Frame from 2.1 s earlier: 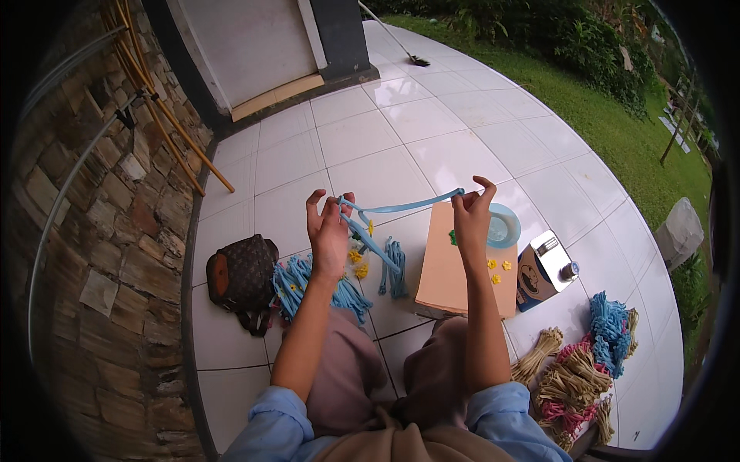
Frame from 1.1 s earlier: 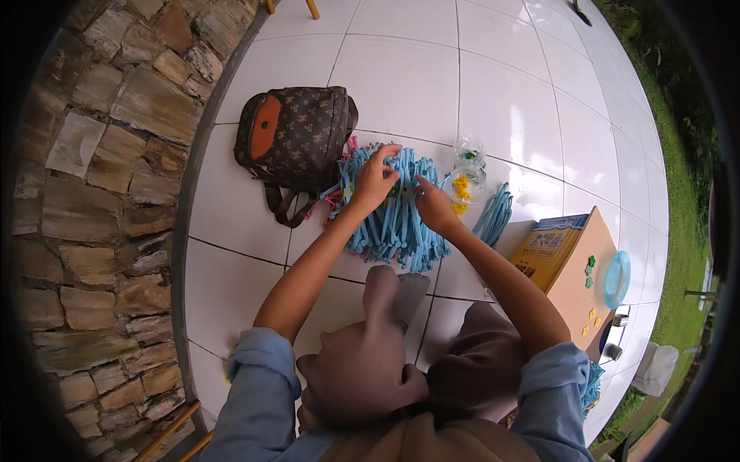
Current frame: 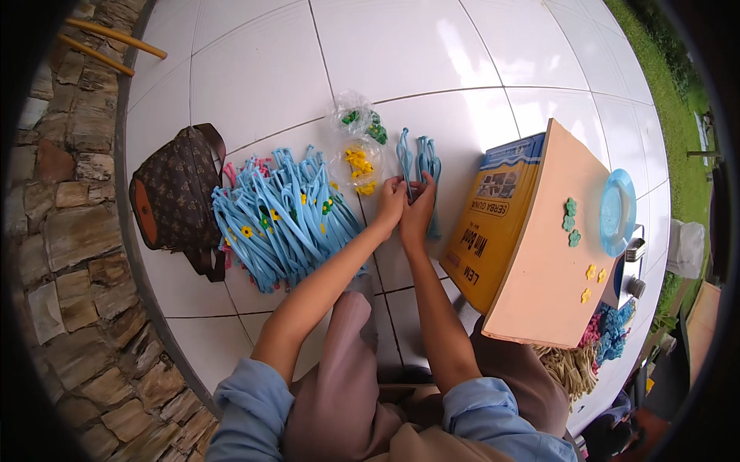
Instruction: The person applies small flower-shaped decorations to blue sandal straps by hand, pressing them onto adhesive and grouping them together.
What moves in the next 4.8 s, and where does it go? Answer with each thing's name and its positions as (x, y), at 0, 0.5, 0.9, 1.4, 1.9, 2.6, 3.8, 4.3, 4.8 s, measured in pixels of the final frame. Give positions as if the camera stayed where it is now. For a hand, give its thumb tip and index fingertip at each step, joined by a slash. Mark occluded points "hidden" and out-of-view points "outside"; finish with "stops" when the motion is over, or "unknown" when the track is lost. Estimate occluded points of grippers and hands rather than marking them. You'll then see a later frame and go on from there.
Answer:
blue sandal strap pair: (406, 173) (474, 200) hidden hidden hidden hidden (650, 389) hidden hidden
left hand: (406, 186)/(403, 180) (426, 190)/(445, 182) unknown
right hand: (409, 193)/(425, 174) (440, 211)/(498, 171) unknown

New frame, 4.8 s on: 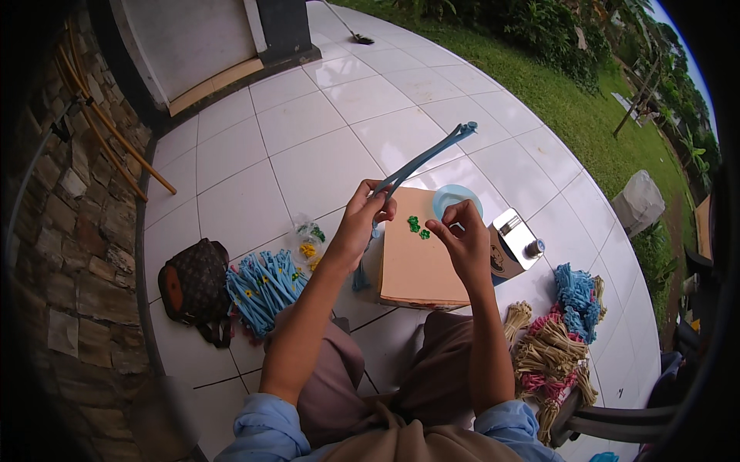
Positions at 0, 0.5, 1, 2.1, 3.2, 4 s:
blue sandal strap pair: (382, 193) (379, 206) (394, 207) (409, 219) (393, 189) (400, 201)
yellow flower decoration: (456, 248) (456, 248) (456, 248) (456, 248) (454, 248) (432, 224)
left hand: (384, 186)/(391, 195) (375, 177)/(393, 203) (409, 202)/(395, 202) (403, 228)/(385, 222) (400, 189)/(394, 193) (432, 209)/(407, 206)
right hand: (434, 215)/(448, 226) (441, 220)/(445, 232) (442, 223)/(453, 226) (488, 213)/(488, 188) (453, 252)/(457, 237) (433, 231)/(449, 204)

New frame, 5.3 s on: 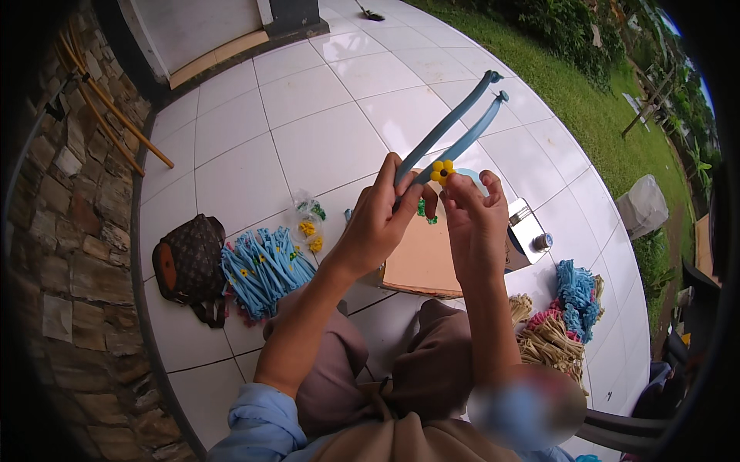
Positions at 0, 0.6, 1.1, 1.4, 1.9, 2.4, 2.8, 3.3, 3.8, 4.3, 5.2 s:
blue sandal strap pair: (410, 179) (409, 178) (416, 178) (417, 176) (342, 204) (343, 239) (304, 187) (328, 198) (340, 194) (348, 193) (343, 183)
yellow flower decoration: (443, 171) (433, 172) (445, 172) hidden hidden hidden hidden hidden hidden hidden (310, 242)
left hand: (417, 185)/(402, 184) (416, 191)/(402, 185) (420, 195)/(412, 188) (418, 195)/(408, 191) (329, 154)/(323, 159) (329, 228)/(349, 210) (303, 180)/(313, 193) (337, 194)/(352, 201) (331, 181)/(346, 192) (341, 183)/(360, 194) (338, 175)/(352, 165)
right hand: (456, 180)/(482, 173) (447, 178)/(480, 177) (436, 174)/(484, 151) (440, 166)/(481, 148) (372, 236)/(367, 182) (346, 215)/(345, 178) (333, 214)/(348, 160) (387, 185)/(389, 170) (421, 191)/(428, 161) (431, 191)/(434, 155) (482, 176)/(483, 143)

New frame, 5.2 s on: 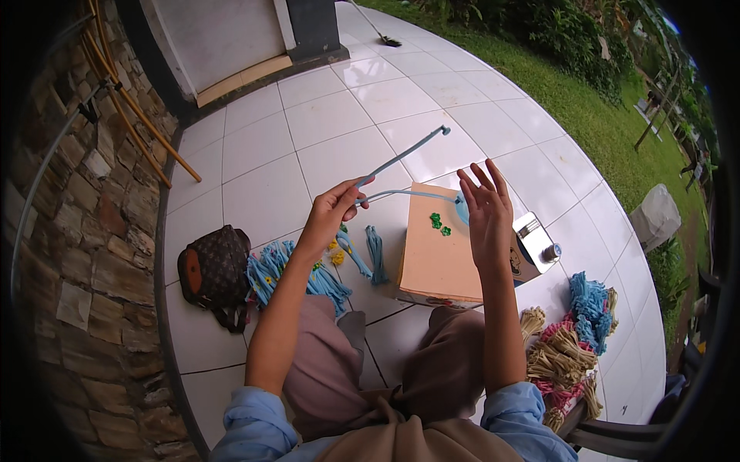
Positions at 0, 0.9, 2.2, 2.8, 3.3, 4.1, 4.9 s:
blue sandal strap pair: (363, 194) (399, 212) (374, 197) (387, 213) (409, 200) (394, 196) (427, 178)
yellow flower decoration: (333, 245) hidden hidden (396, 247) (414, 244) hidden hidden
green flower decoration: (445, 231) (445, 231) (445, 231) (445, 231) (443, 235) (431, 197) (444, 172)
left hand: (359, 186)/(371, 179) (397, 222)/(406, 185) (372, 183)/(381, 184) (399, 188)/(400, 187) (415, 178)/(413, 195) (426, 195)/(401, 200) (422, 175)/(425, 199)
right hand: (483, 185)/(484, 157) (470, 180)/(467, 163) (423, 259)/(418, 226) (453, 239)/(453, 231) (448, 242)/(450, 234) (438, 213)/(446, 197) (454, 186)/(456, 184)

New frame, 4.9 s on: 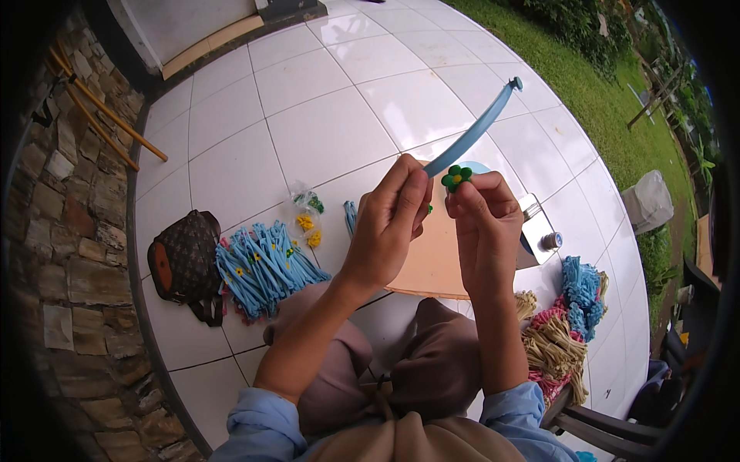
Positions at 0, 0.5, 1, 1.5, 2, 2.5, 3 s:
blue sandal strap pair: (425, 173) (444, 180) (441, 175) (447, 175) (380, 184) (258, 227) (276, 256)
green flower decoration: (457, 178) (453, 173) (450, 173) (448, 178) (433, 169) hidden hidden
left hand: (418, 169)/(422, 201) (431, 182)/(439, 193) (428, 178)/(430, 194) (437, 180)/(442, 198) (382, 190)/(369, 163) (239, 189)/(222, 170) (274, 259)/(262, 245)
right hand: (463, 188)/(465, 184) (460, 182)/(463, 180) (479, 171)/(471, 160) (451, 160)/(452, 174) (463, 160)/(427, 172) (257, 258)/(261, 205) (280, 269)/(278, 241)

